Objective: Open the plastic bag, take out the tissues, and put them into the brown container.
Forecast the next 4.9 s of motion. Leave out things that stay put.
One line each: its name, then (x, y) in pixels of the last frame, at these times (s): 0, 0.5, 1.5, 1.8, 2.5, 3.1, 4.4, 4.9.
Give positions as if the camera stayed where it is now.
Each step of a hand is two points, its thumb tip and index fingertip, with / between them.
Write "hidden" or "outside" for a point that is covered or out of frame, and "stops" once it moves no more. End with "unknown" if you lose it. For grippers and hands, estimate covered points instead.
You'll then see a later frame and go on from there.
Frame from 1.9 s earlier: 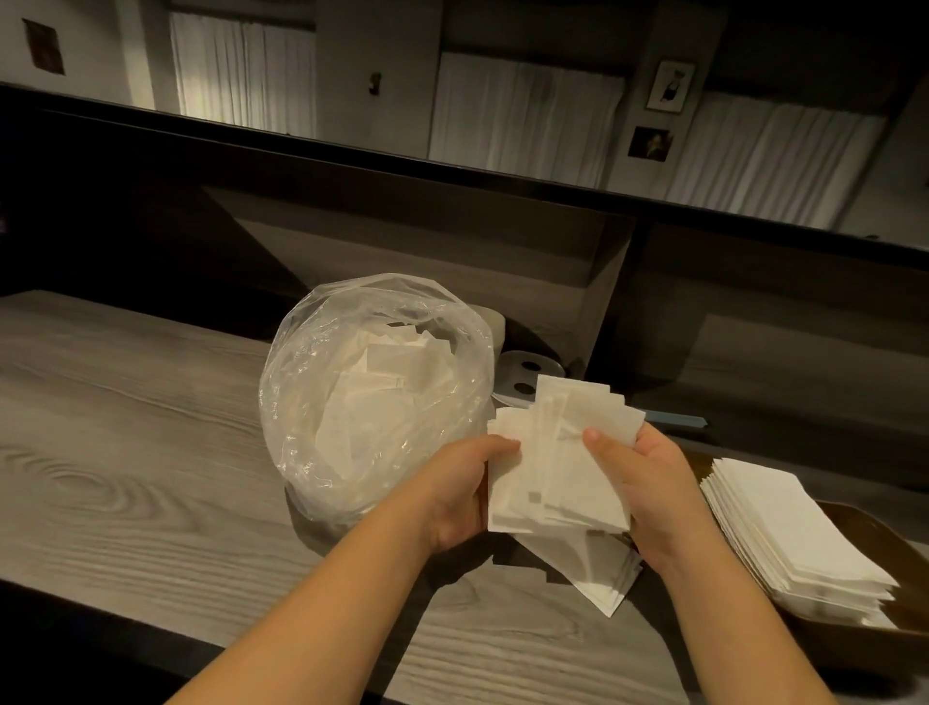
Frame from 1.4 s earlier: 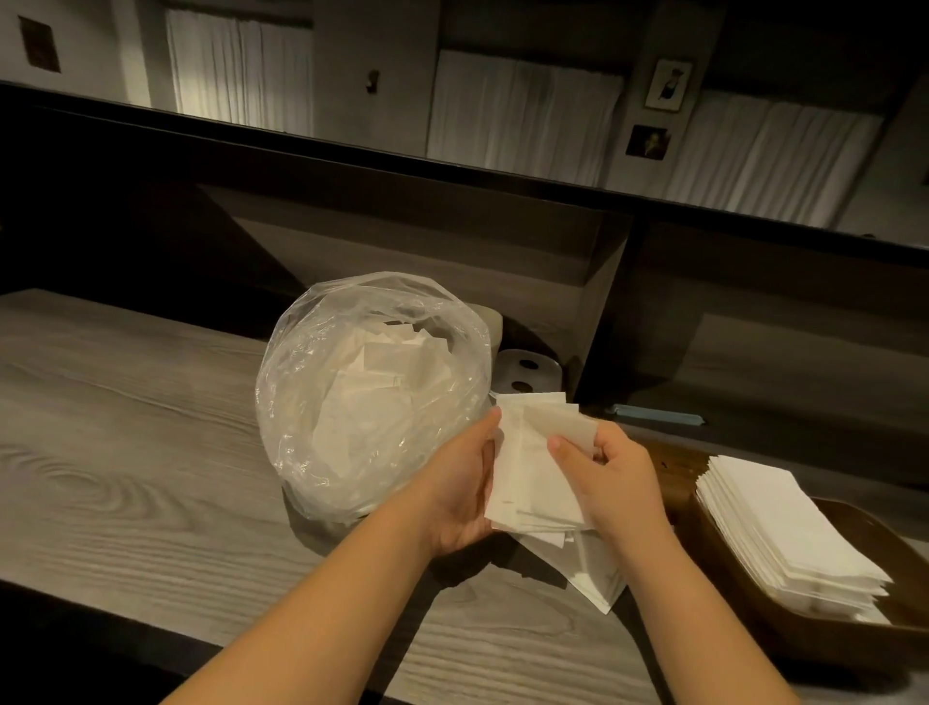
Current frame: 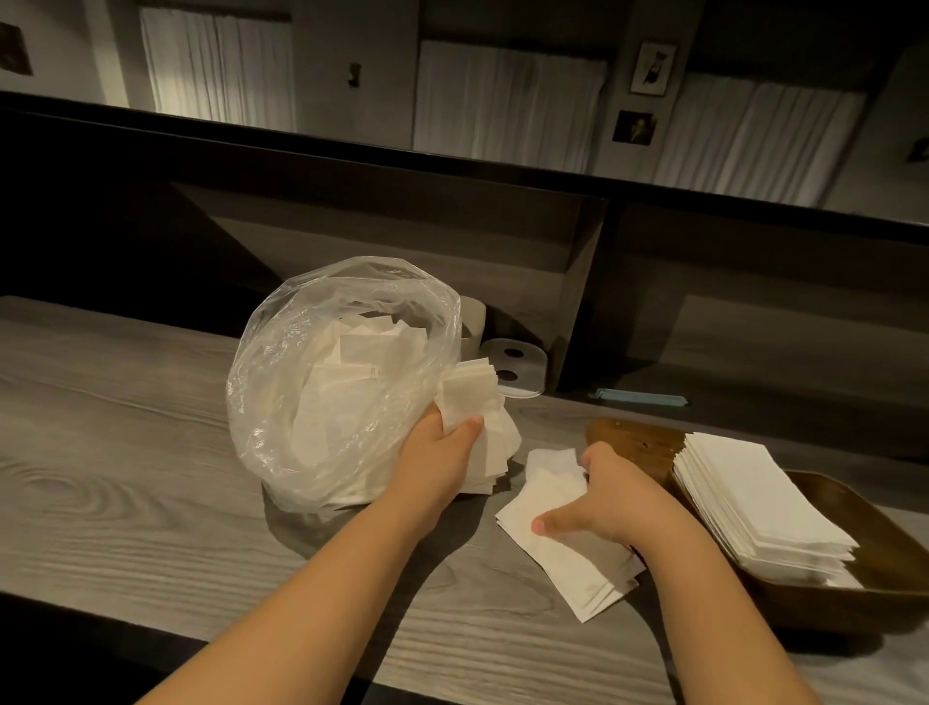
stack of white tissues: (479, 424) (498, 438) (505, 448) (495, 442) (483, 431) (480, 428) (524, 466) (517, 455)
small pile of white tissues: (569, 541) (559, 549) (559, 549) (559, 549) (567, 558) (581, 565) (582, 584) (582, 584)
left hand: (476, 408)/(471, 393) (489, 410)/(498, 411) (489, 420)/(509, 426) (456, 401)/(514, 408) (462, 405)/(450, 391) (463, 405)/(450, 396) (517, 445)/(527, 434) (509, 417)/(523, 425)
right hand: (532, 523)/(578, 453) (544, 418)/(545, 443) (603, 363)/(591, 363) (538, 416)/(533, 435) (521, 523)/(567, 514) (543, 526)/(564, 472) (629, 363)/(693, 337) (539, 408)/(574, 374)

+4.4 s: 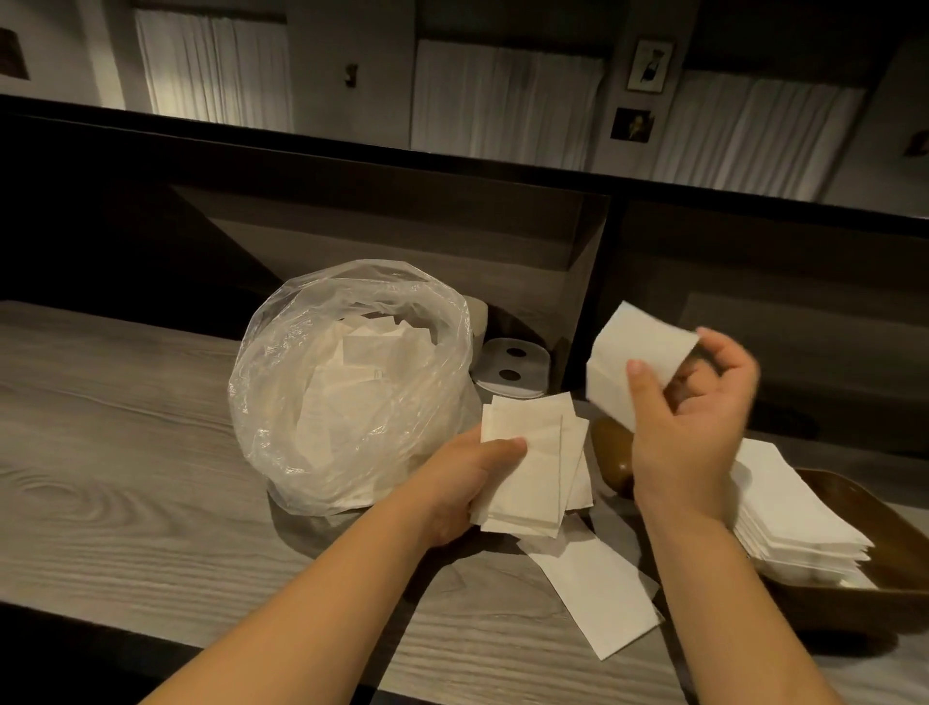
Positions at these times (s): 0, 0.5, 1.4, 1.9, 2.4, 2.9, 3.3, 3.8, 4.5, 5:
stack of white tissues: (530, 465) (523, 455) (517, 438) (507, 445) (507, 448) (527, 471) (525, 415) (545, 440) (547, 453) (543, 454)
small pile of white tissues: (595, 584) (595, 584) (595, 584) (595, 584) (585, 539) (530, 472) hidden hidden hidden hidden
left hand: (523, 445)/(532, 433) (514, 417)/(528, 425) (484, 399)/(531, 414) (502, 423)/(501, 426) (499, 418)/(504, 434) (514, 407)/(530, 425) (503, 405)/(503, 389) (551, 477)/(525, 375) (523, 456)/(520, 381) (532, 480)/(514, 369)
right hand: (636, 360)/(700, 334) (544, 407)/(579, 372) (552, 400)/(549, 422) (555, 442)/(574, 460) (551, 507)/(545, 487) (522, 409)/(531, 408) (537, 436)/(542, 414) (530, 470)/(565, 402) (550, 452)/(578, 404) (536, 470)/(572, 397)

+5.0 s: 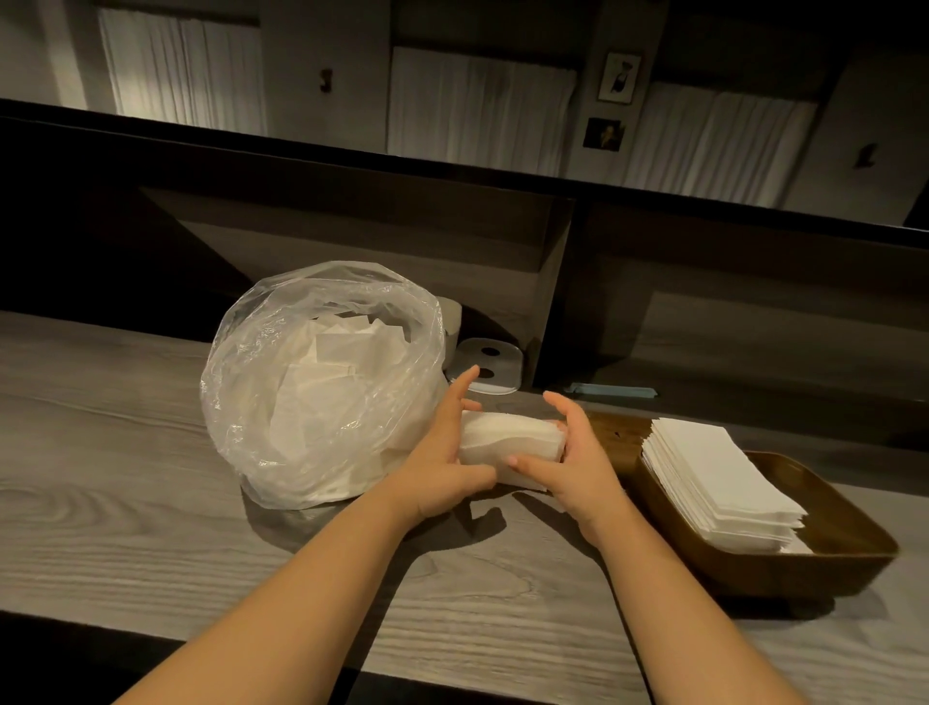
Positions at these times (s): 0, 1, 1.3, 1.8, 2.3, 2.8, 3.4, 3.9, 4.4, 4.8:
stack of white tissues: (512, 445) (509, 442) (507, 444) (507, 448) (517, 420) (490, 463) (484, 470) (486, 468) (488, 474) (491, 481)
left hand: (502, 470)/(483, 364) (496, 464)/(488, 372) (475, 458)/(477, 374) (485, 450)/(482, 425) (466, 386)/(488, 405) (515, 459)/(527, 436) (506, 475)/(520, 439) (503, 477)/(517, 436) (509, 479)/(523, 443) (516, 483)/(533, 455)
right hand: (506, 461)/(540, 391) (501, 461)/(535, 390) (506, 459)/(535, 396) (524, 444)/(546, 393) (524, 409)/(540, 376) (494, 432)/(518, 386) (495, 441)/(502, 417) (493, 452)/(502, 423) (506, 433)/(507, 427) (508, 434)/(507, 412)

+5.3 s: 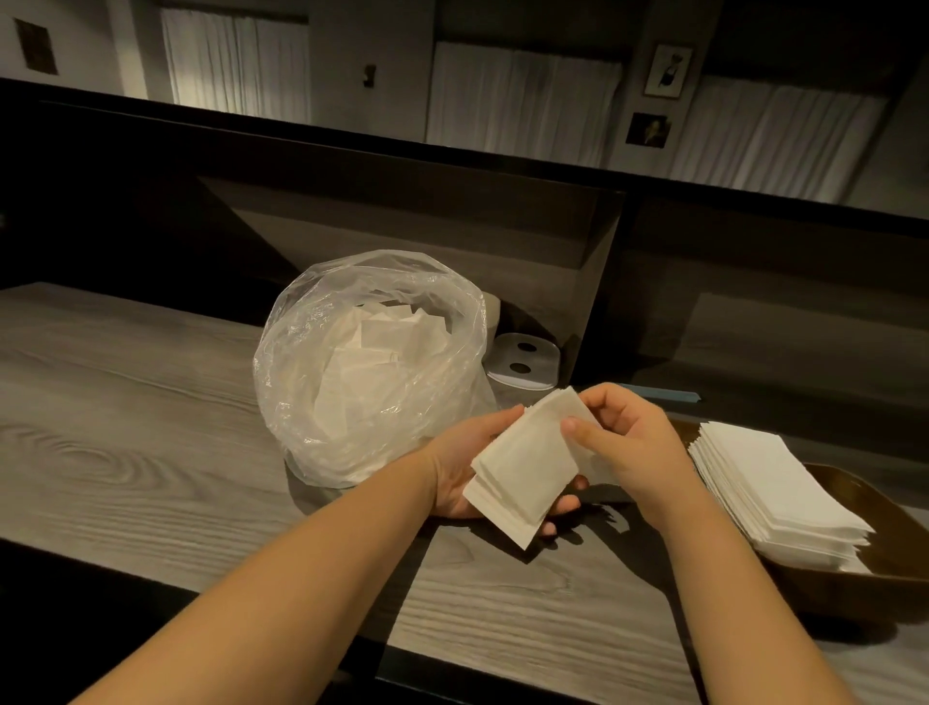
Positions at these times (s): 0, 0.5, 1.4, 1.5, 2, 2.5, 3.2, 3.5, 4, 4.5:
stack of white tissues: (528, 465) (521, 481) (575, 419) (575, 416) (577, 411) (550, 431) (549, 430) (551, 438) (548, 438) (657, 347)
left hand: (534, 404)/(573, 452) (550, 454)/(564, 456) (546, 415)/(544, 405) (516, 386)/(531, 416) (503, 372)/(515, 417) (519, 425)/(515, 389) (542, 460)/(522, 358) (525, 452)/(519, 355) (524, 438)/(505, 374) (589, 304)/(607, 285)
right hand: (559, 416)/(561, 407) (535, 436)/(543, 432) (593, 408)/(609, 396) (596, 408)/(611, 397) (598, 406)/(612, 394) (574, 419)/(583, 404) (535, 460)/(570, 392) (554, 451)/(572, 399) (553, 442)/(577, 396) (617, 362)/(635, 319)

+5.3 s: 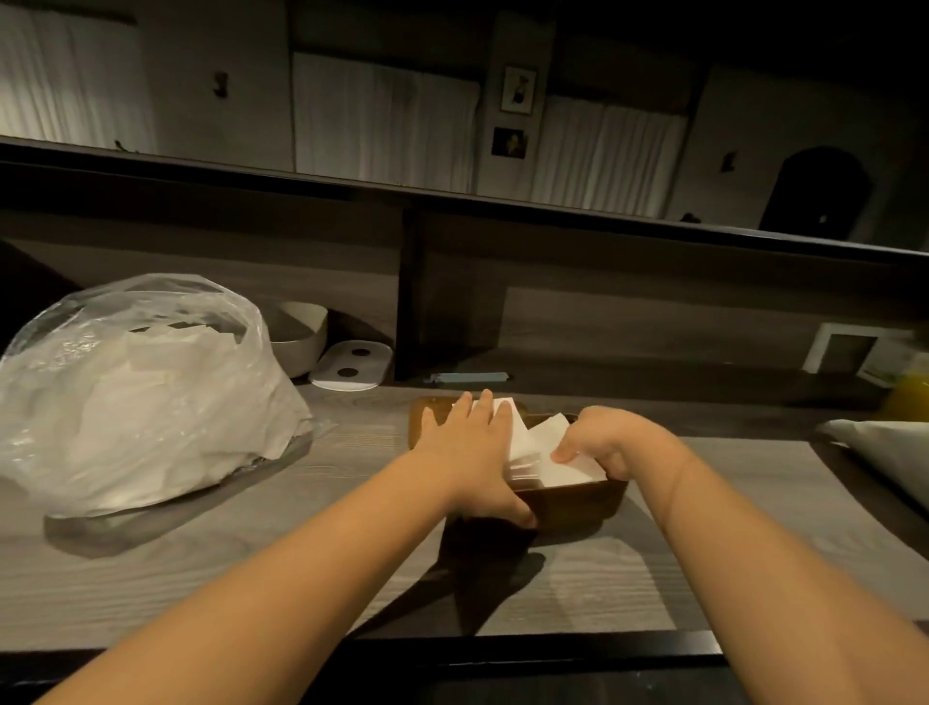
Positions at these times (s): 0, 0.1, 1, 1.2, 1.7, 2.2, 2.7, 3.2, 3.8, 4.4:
stack of white tissues: (559, 454) (558, 457) (521, 468) stops
loose bunch of white tissues: hidden hidden hidden hidden (108, 373) (102, 377) (207, 267) (357, 376) (364, 373) (321, 502)
left hand: (535, 513)/(512, 397) (525, 510)/(511, 396) (224, 363)/(255, 308) (108, 385)/(132, 342) (93, 403)/(85, 343) (66, 380)/(72, 336) (52, 259)/(145, 280) (292, 431)/(310, 411) (293, 454)/(312, 444) (265, 440)/(282, 451)
right hand: (557, 460)/(566, 431) (555, 464)/(562, 436) (246, 333)/(246, 338) (144, 363)/(129, 358) (122, 400)/(109, 330) (144, 409)/(136, 380) (214, 245)/(236, 235) (376, 343)/(405, 337) (369, 356)/(383, 330) (318, 475)/(310, 435)

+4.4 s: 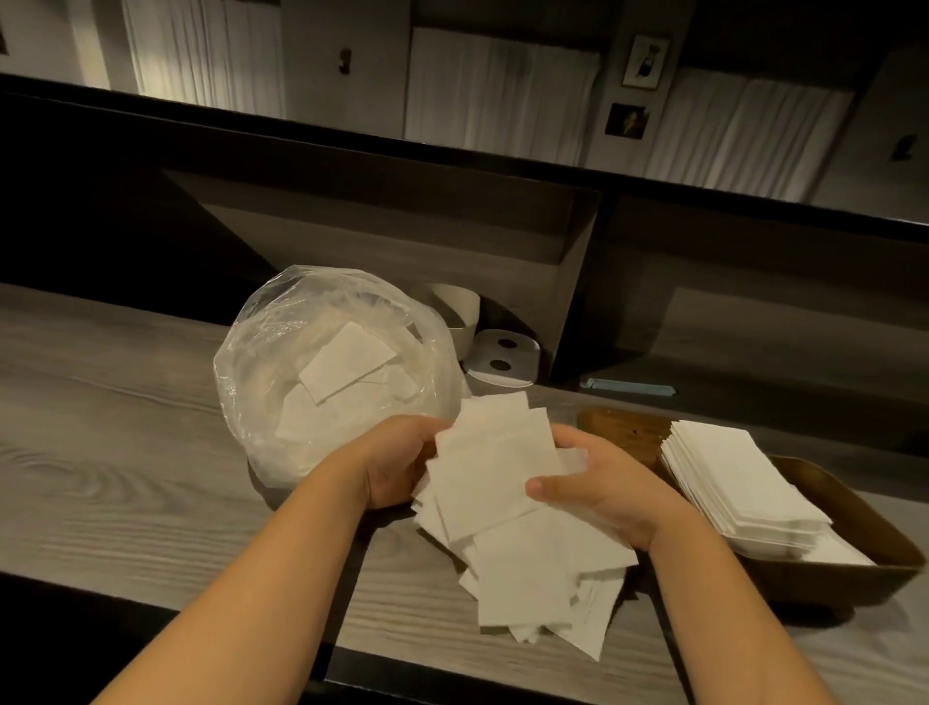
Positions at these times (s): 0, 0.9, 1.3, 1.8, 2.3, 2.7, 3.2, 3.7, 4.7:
loose bunch of white tissues: (520, 516) (526, 503) (520, 465) (521, 515) (525, 523) (534, 568) (525, 567) (528, 529) (516, 476)
left hand: (457, 437)/(474, 451) (444, 383)/(467, 386) (447, 386)/(469, 389) (462, 446)/(479, 457) (461, 399)/(483, 429) (468, 450)/(466, 466) (478, 468)/(475, 495) (445, 400)/(447, 420) (458, 400)/(484, 425)
right hand: (525, 489)/(511, 441) (538, 480)/(520, 435) (536, 442)/(538, 419) (528, 484)/(517, 463) (526, 488)/(515, 471) (527, 539)/(510, 520) (519, 519)/(508, 499) (534, 528)/(514, 473) (522, 430)/(548, 402)

